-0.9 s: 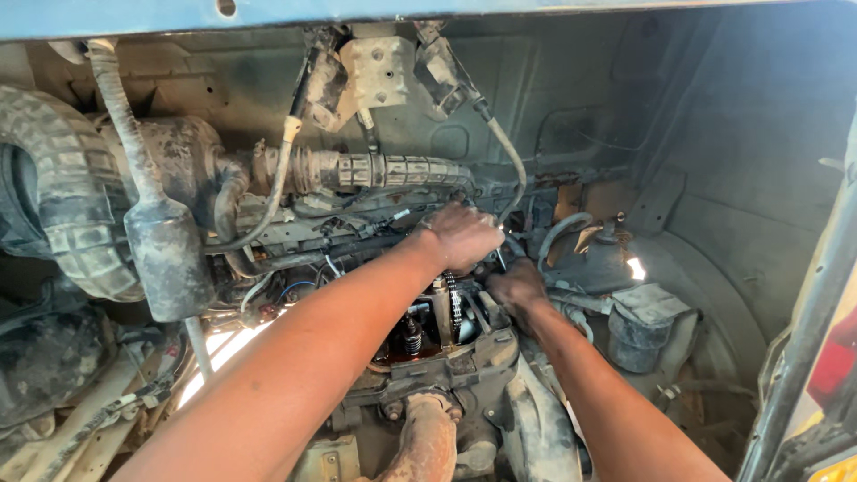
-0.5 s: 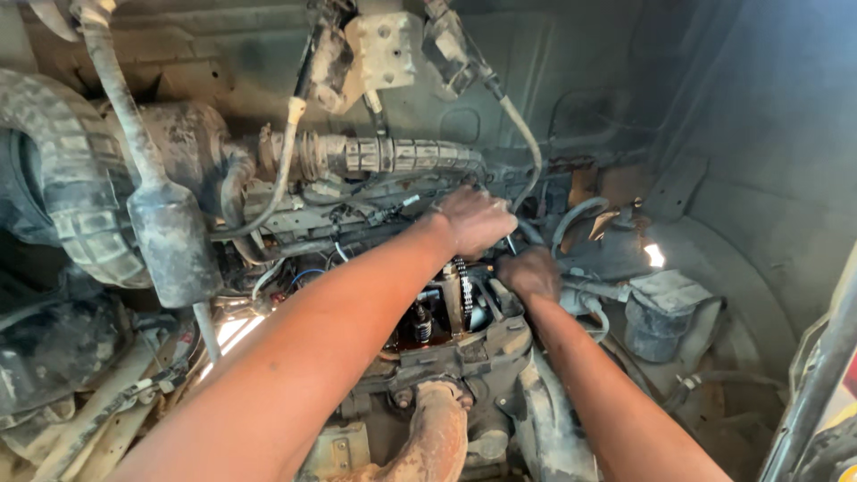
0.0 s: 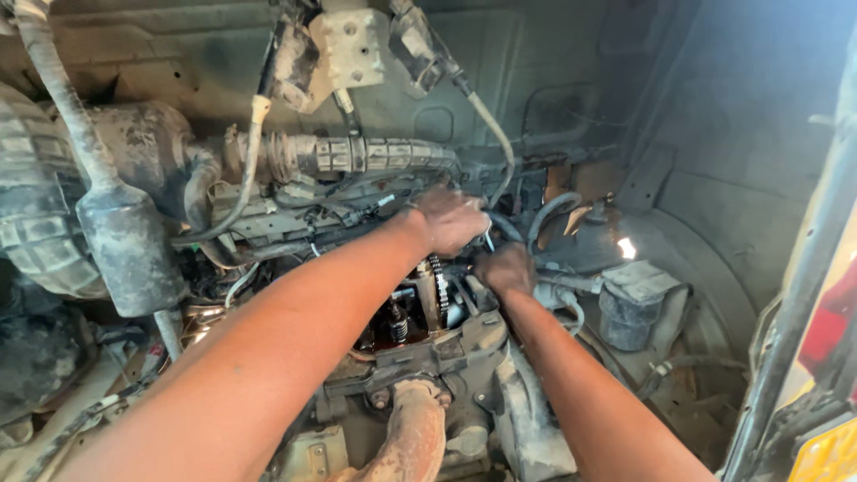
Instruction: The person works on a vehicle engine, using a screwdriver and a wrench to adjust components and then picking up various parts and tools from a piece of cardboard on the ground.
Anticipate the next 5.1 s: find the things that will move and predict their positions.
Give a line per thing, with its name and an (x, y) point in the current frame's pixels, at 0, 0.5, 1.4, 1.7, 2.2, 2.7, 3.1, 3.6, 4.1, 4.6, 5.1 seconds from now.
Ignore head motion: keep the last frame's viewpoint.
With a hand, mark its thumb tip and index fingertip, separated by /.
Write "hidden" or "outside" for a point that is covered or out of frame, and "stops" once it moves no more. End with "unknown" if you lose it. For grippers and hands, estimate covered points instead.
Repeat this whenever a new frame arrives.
left hand: (455, 236)/(465, 233) (451, 240)/(466, 228) (451, 214)/(494, 173) (458, 226)/(474, 202) (457, 239)/(475, 204) stops

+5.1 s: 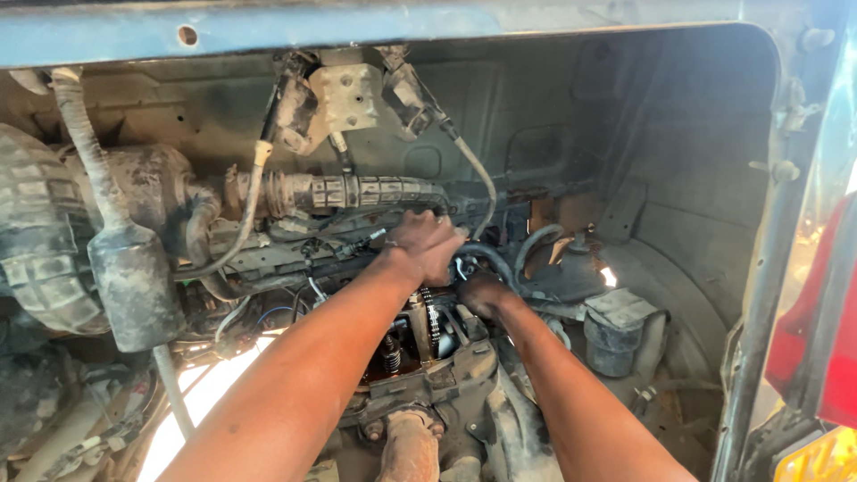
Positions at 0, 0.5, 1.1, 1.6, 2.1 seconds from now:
silver metal wrench: (469, 283) (504, 323) (505, 318) (476, 284) (476, 273)

